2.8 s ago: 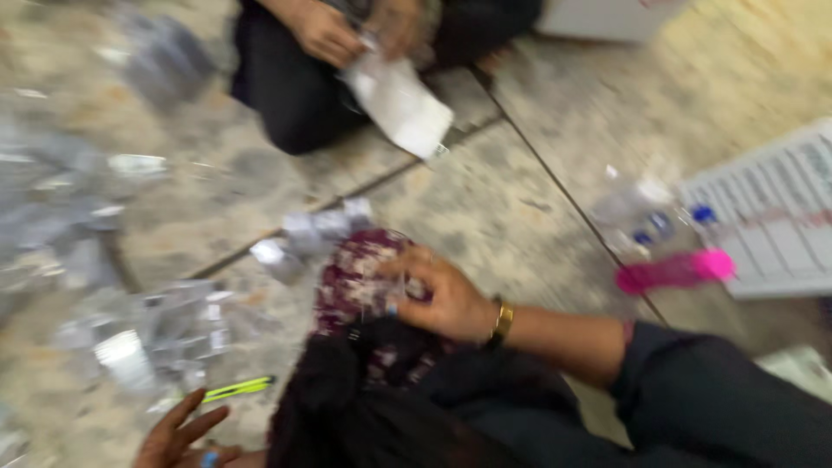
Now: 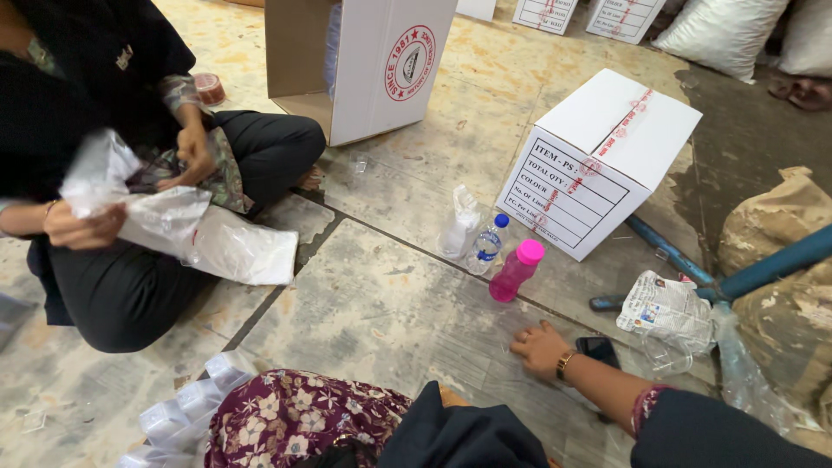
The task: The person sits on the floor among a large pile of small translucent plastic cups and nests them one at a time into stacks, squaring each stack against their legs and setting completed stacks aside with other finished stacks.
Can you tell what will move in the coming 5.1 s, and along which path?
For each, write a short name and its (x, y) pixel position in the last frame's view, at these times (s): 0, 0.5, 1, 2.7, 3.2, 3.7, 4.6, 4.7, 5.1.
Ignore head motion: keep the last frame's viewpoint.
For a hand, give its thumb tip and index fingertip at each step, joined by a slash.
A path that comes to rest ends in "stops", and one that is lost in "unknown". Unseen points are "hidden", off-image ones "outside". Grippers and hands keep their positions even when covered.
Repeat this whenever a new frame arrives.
tall stack of clear cups: hidden hidden (565, 372) (541, 393) (558, 379) hidden hidden hidden hidden
right hand: (525, 362)/(518, 351) (533, 376)/(518, 348) (591, 418)/(589, 344) (533, 423)/(549, 348) (543, 396)/(524, 328) (553, 380)/(516, 354) outside outside outside

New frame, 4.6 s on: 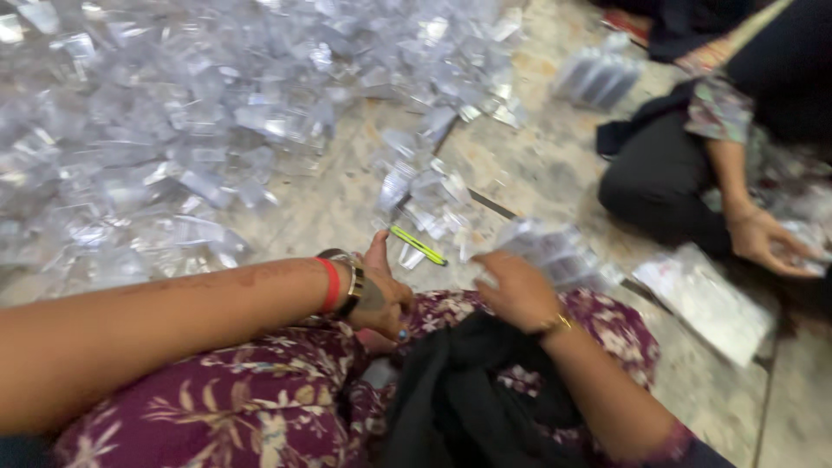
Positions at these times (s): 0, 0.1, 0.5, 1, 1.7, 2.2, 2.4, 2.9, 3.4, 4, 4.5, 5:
neon yellow utility knife: (419, 246) (419, 246) (419, 246) (419, 246) (419, 246) (419, 246) (419, 246) (419, 246) (419, 246) (419, 246) (419, 246) (406, 260)
clear plastic cup: hidden hidden hidden hidden hidden hidden hidden hidden hidden hidden (337, 230) (323, 244)
left hand: (385, 340)/(405, 318) (383, 316)/(401, 293) (342, 253)/(333, 241) (267, 289)/(262, 270) (271, 198)/(266, 176) (284, 16)/(269, 23) (306, 29)/(285, 22) (329, 147)/(319, 138) (317, 181)/(322, 155) (304, 264)/(315, 247) (337, 244)/(324, 212) (328, 259)/(315, 226)
right hand: (481, 285)/(481, 264) (450, 289)/(451, 278) (446, 268)/(447, 260) (438, 264)/(432, 244) (418, 20)/outside outside outside (406, 79)/(406, 73) (458, 197)/(473, 182) (411, 247)/(418, 214) (384, 384)/(374, 375) (399, 271)/(404, 256)

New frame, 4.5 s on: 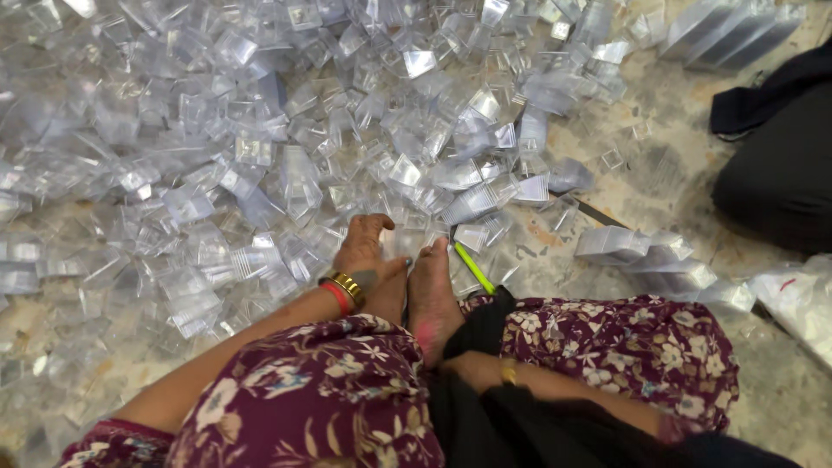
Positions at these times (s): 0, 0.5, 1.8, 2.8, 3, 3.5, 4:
neon yellow utility knife: (474, 268) (473, 265) (515, 199) (441, 284) (444, 288) (466, 283) (466, 283)
short stack of clear cups: hidden hidden hidden hidden hidden (424, 263) (474, 253)
clear plastic cup: (403, 243) (388, 257) (402, 245) hidden hidden hidden hidden
left hand: (404, 258)/(388, 223) (393, 274)/(379, 237) (415, 247)/(400, 238) (387, 221)/(380, 230) (394, 227)/(385, 233) (419, 267)/(412, 272) (402, 242)/(405, 221)
right hand: (450, 393)/(438, 381) (468, 283)/(473, 265) (508, 232)/(497, 222) (460, 300)/(454, 294) (457, 306)/(456, 302) (458, 300)/(461, 271) (484, 250)/(468, 231)

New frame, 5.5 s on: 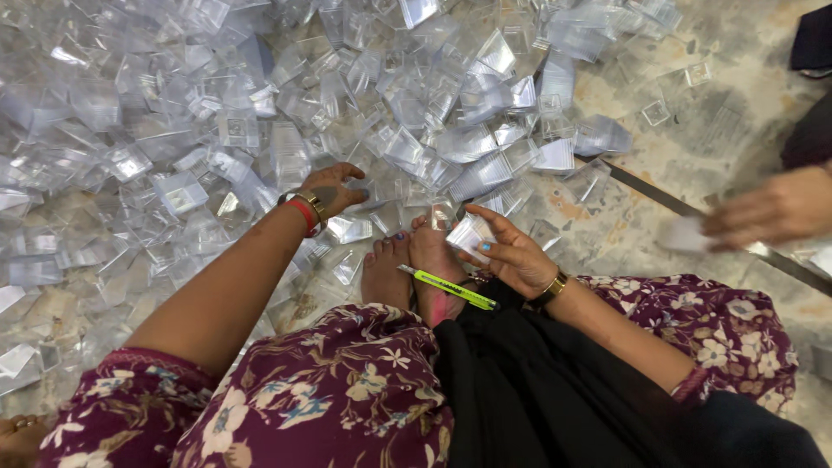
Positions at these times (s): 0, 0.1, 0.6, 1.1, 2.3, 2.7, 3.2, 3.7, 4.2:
short stack of clear cups: (471, 237) (472, 235) (463, 255) (462, 280) (497, 220) (499, 213) (517, 207) (544, 197) (547, 220)
clear plastic cup: (369, 192) (371, 190) (448, 248) hidden hidden hidden hidden hidden hidden
left hand: (366, 190)/(361, 171) (369, 178)/(361, 165) (440, 253)/(442, 247) (439, 275)/(441, 279) (404, 153)/(410, 136) (459, 198)/(465, 175) (446, 181)/(440, 177) (470, 203)/(465, 182) (469, 221)/(472, 220)
right hand: (481, 246)/(468, 207) (482, 246)/(470, 207) (469, 265)/(457, 229) (468, 288)/(449, 254) (502, 217)/(500, 190) (509, 215)/(510, 183) (523, 208)/(525, 176) (547, 194)/(550, 166) (568, 183)/(557, 187)

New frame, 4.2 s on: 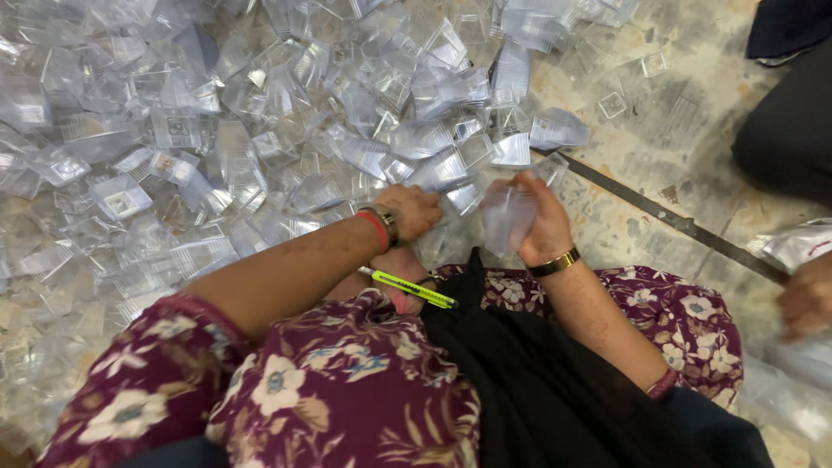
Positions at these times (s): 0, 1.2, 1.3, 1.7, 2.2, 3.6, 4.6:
short stack of clear cups: (504, 218) (504, 207) (509, 207) (485, 213) (478, 219) (464, 260) (532, 258)
clear plastic cup: hidden (401, 205) (401, 205) (448, 215) (448, 209) hidden hidden
left hand: (430, 220)/(434, 217) (421, 256)/(430, 241) (424, 244)/(433, 217) (429, 208)/(438, 194) (429, 210)/(435, 194) (419, 237)/(425, 235) (354, 241)/(351, 221)
right hand: (524, 181)/(514, 185) (484, 225)/(536, 177) (487, 225)/(540, 179) (467, 231)/(487, 173) (464, 237)/(476, 186) (458, 233)/(443, 215) (518, 254)/(515, 242)

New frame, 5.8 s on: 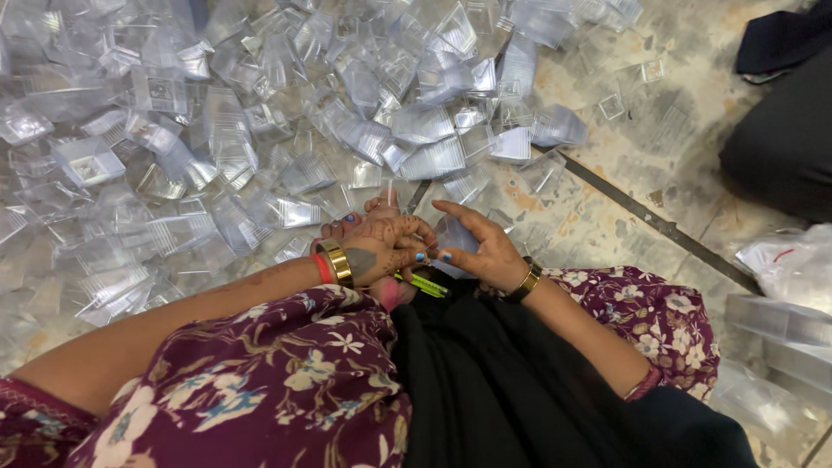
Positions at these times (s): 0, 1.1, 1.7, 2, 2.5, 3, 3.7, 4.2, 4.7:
short stack of clear cups: (455, 244) (472, 248) (453, 260) (446, 259) (443, 253) (446, 256) (453, 277) (489, 231) (473, 262)
clear plastic cup: hidden (350, 163) (414, 236) (421, 243) hidden hidden hidden hidden hidden
clear plastic cup: hidden hidden hidden hidden hidden (401, 210) (426, 257) (414, 210) (453, 238)
left hand: (421, 253)/(428, 247) (332, 172)/(329, 161) (404, 234)/(403, 229) (403, 233)/(409, 229) (403, 241)/(416, 233) (381, 215)/(392, 206) (408, 255)/(419, 249) (384, 213)/(395, 202) (431, 236)/(437, 222)
right hand: (443, 256)/(437, 206) (463, 220)/(464, 214) (440, 260)/(428, 212) (437, 265)/(422, 218) (436, 264)/(423, 218) (439, 258)/(429, 217) (435, 256)/(421, 226) (515, 170)/(474, 186) (462, 235)/(449, 217)

